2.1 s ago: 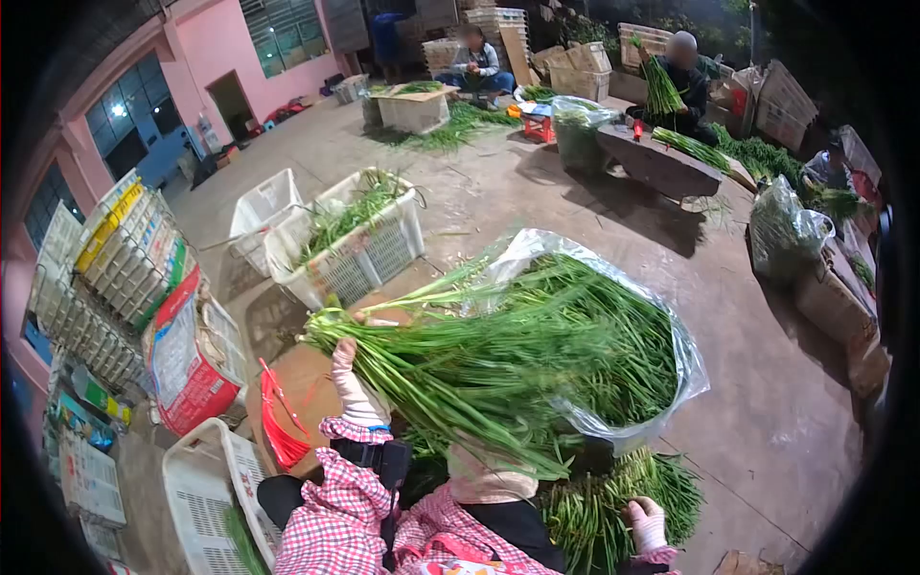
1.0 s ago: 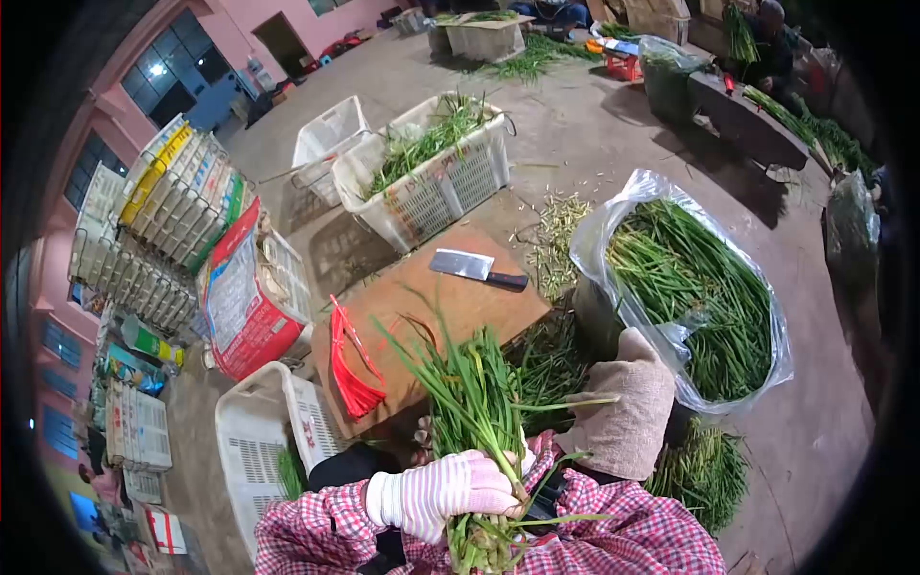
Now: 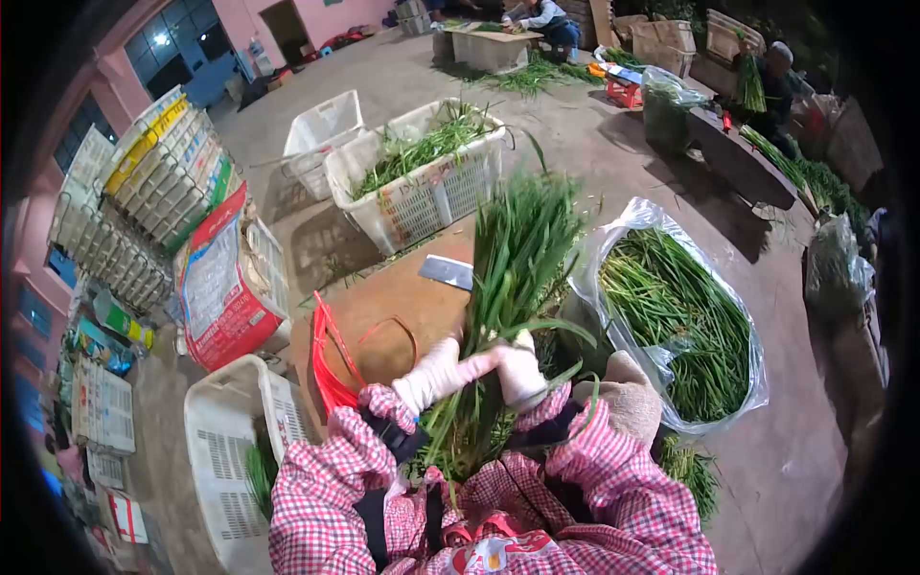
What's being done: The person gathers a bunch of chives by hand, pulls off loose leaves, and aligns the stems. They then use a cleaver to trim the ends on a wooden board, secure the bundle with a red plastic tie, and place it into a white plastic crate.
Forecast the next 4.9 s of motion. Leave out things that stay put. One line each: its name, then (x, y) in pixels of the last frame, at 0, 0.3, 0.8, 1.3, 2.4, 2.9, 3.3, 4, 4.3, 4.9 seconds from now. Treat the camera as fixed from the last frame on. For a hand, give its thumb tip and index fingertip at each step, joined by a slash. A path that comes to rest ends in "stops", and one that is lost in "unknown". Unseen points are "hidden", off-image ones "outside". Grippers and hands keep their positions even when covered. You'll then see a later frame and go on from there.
bunch of green chives: (496, 323) (449, 182) (429, 224) (388, 233) (318, 471) (277, 470) (293, 463) (304, 446) stops
left hand: (500, 361)/(481, 307) (455, 272)/(422, 201) (434, 281)/(422, 255) (417, 273)/(426, 254) (235, 465)/(250, 451) (180, 477)/(192, 461) (203, 466)/(220, 450) (230, 447)/(216, 438) (210, 448)/(205, 442) (191, 437)/(205, 425)
right hand: (485, 339)/(484, 319) (436, 252)/(434, 224) (435, 266)/(441, 207) (411, 267)/(399, 267) (459, 446)/(452, 436) (521, 426)/(513, 392) (410, 459)/(397, 422) (481, 468)/(478, 466) (520, 447)/(504, 417) (439, 437)/(437, 445)

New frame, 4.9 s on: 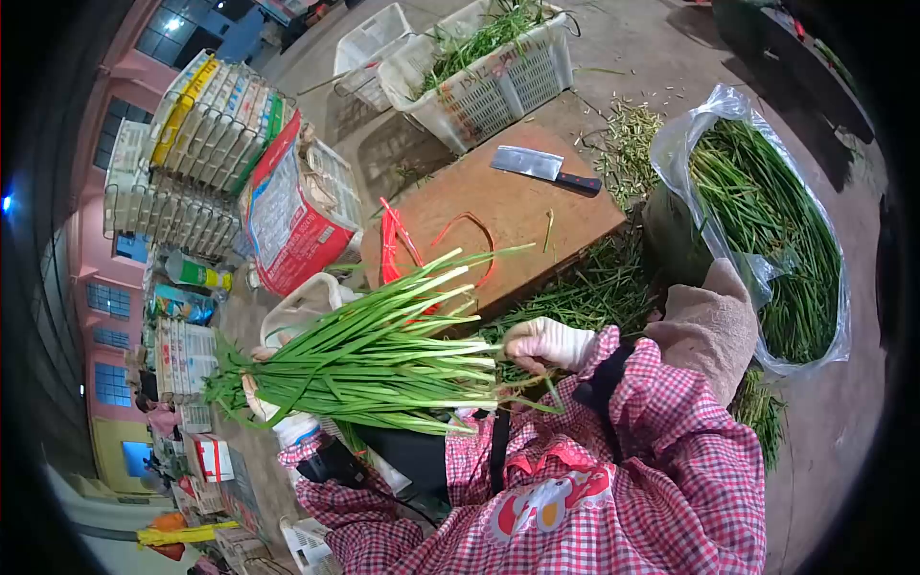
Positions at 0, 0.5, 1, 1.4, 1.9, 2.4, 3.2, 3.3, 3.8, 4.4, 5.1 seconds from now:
bunch of green chives: (356, 362) (360, 345) (357, 348) (337, 341) (352, 338) (342, 333) (330, 364) (330, 371) (322, 385) (342, 365) (345, 365)
left hand: (246, 367)/(259, 353) (263, 360)/(270, 351) (265, 378)/(276, 358) (252, 390)/(258, 364) (260, 348)/(278, 325) (246, 370)/(243, 359) (225, 384)/(238, 388) (228, 389)/(241, 392) (217, 397)/(232, 397) (255, 335)/(271, 338) (239, 365)/(250, 370)
right hand: (507, 348)/(505, 357) (557, 375)/(537, 306) (594, 321)/(580, 336) (553, 373)/(552, 331) (482, 364)/(473, 366) (555, 382)/(546, 341) (613, 358)/(604, 321) (565, 339)/(542, 279) (611, 340)/(608, 319) (443, 407)/(438, 385) (577, 395)/(570, 369)

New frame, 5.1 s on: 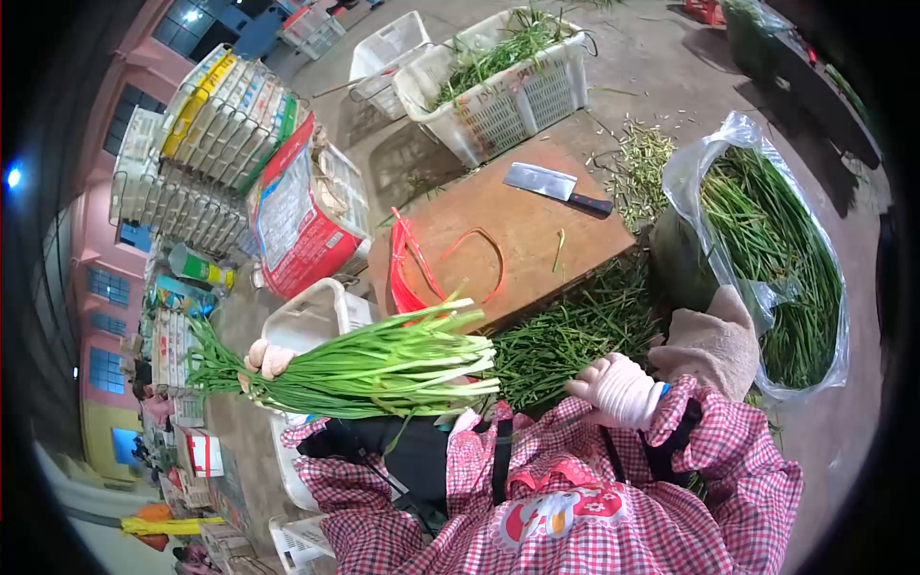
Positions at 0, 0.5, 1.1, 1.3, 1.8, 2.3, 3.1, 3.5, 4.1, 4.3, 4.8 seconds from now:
bunch of green chives: (352, 374) (349, 392) (359, 398) (343, 406) (330, 413) (333, 420) (369, 420) (375, 407) (347, 394) (349, 409) (353, 412)
left hand: (245, 368)/(255, 373) (238, 393)/(261, 395) (248, 410)/(264, 410) (236, 419)/(244, 418) (225, 432)/(231, 425) (221, 430)/(233, 439) (230, 407)/(246, 423) (242, 404)/(258, 401) (221, 401)/(236, 395) (221, 416)/(234, 411) (209, 385)/(224, 389)
right hand: (581, 414)/(576, 389) (494, 400)/(496, 372) (552, 352)/(548, 358) (598, 365)/(601, 349) (554, 390)/(553, 375) (504, 386)/(497, 380) (501, 374)/(474, 363) (495, 359)/(476, 352) (570, 361)/(552, 333) (553, 348)/(541, 323) (491, 407)/(471, 398)

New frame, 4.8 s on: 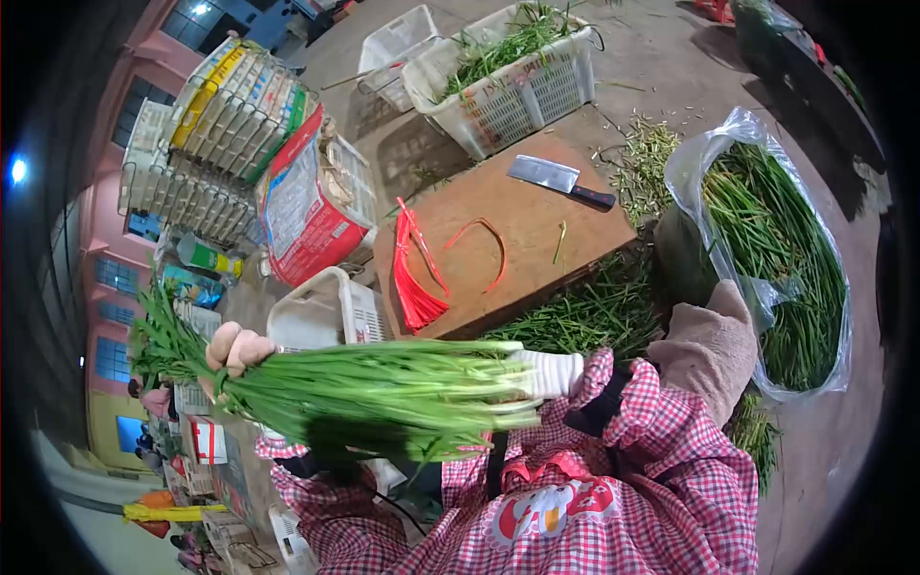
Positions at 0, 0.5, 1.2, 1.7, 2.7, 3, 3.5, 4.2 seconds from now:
bunch of green chives: (345, 391) (335, 367) (346, 366) (343, 379) (356, 364) (358, 372) (353, 385) (367, 380)
left hand: (209, 360)/(223, 365) (221, 360)/(235, 351) (246, 356)/(251, 355) (242, 368)/(252, 375) (264, 369)/(272, 366) (256, 376)/(269, 378) (253, 394)/(269, 389) (245, 380)/(261, 377)
right hand: (485, 394)/(466, 384) (529, 397)/(512, 387) (544, 406)/(550, 411) (495, 402)/(497, 376) (592, 403)/(580, 389) (522, 372)/(526, 356) (493, 364)/(489, 361) (576, 340)/(549, 343)

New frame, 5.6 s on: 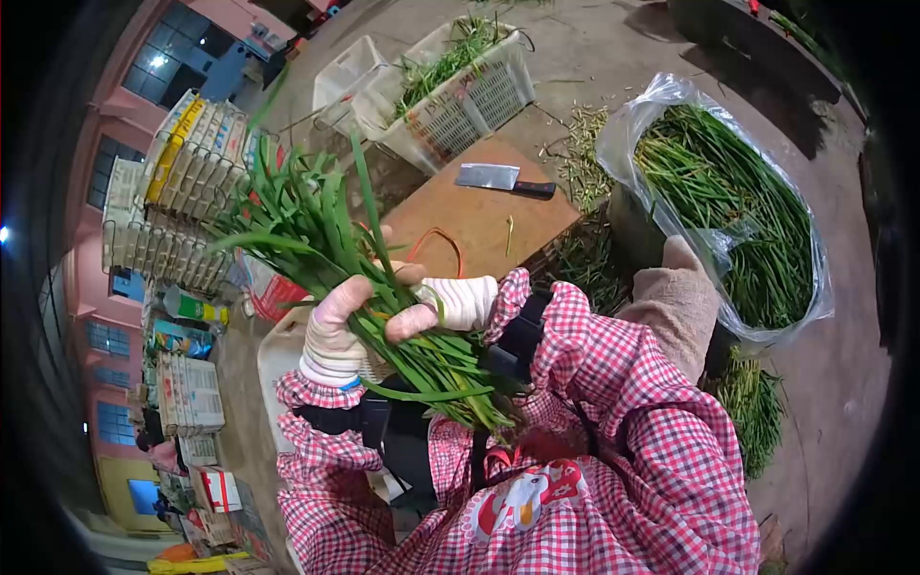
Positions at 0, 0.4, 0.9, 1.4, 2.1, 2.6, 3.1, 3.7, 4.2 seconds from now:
bunch of green chives: (367, 302) (350, 352) (340, 361) (333, 369) (331, 365) (338, 364) (343, 363) (333, 351) (334, 357)
left hand: (353, 283)/(380, 240) (255, 322)/(270, 315) (254, 350)/(269, 337) (239, 375)/(248, 367) (234, 387)/(241, 375) (244, 382)/(251, 367) (254, 381)/(264, 364) (248, 404)/(259, 386) (248, 397)/(254, 381)
right hand: (388, 335)/(365, 324) (501, 335)/(504, 341) (458, 362)/(468, 343) (512, 353)/(510, 327) (550, 340)/(544, 328) (476, 384)/(472, 377) (419, 366)/(419, 351) (560, 360)/(553, 350) (418, 396)/(419, 383)

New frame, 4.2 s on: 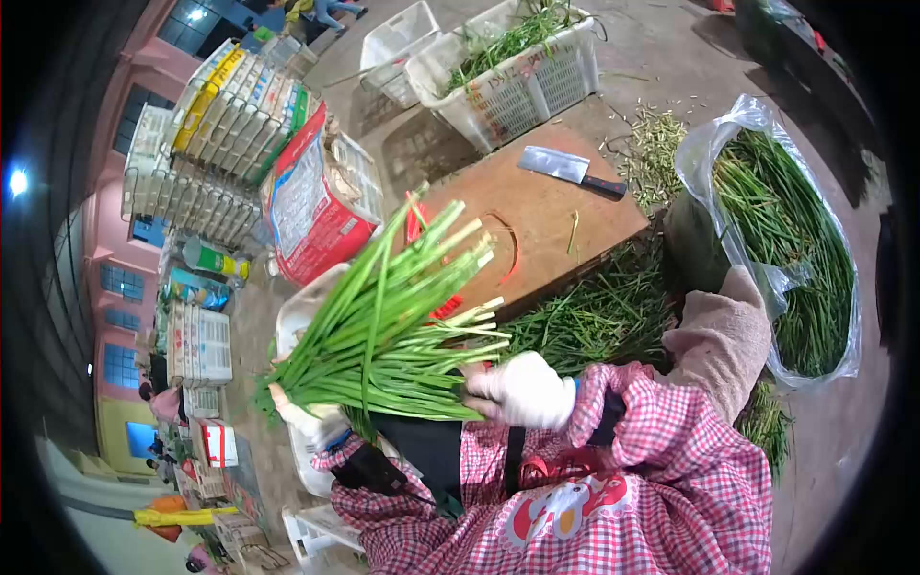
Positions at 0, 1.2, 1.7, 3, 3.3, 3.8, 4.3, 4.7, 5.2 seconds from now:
bunch of green chives: (374, 342) (385, 343) (370, 343) (390, 354) (380, 342) (367, 337) (363, 337) (365, 335) (379, 352)
left hand: (271, 379)/(280, 362) (262, 377)/(269, 357) (252, 393)/(253, 368) (257, 373)/(263, 349) (249, 362)/(256, 337) (242, 365)/(246, 342) (246, 370)/(248, 349) (245, 377)/(248, 358) (243, 376)/(254, 344)
right hand: (476, 405)/(476, 390) (492, 355)/(483, 357) (502, 384)/(493, 346) (520, 374)/(490, 366) (577, 381)/(566, 381) (520, 376)/(507, 352) (563, 398)/(546, 403) (542, 364)/(529, 345) (538, 396)/(518, 396)

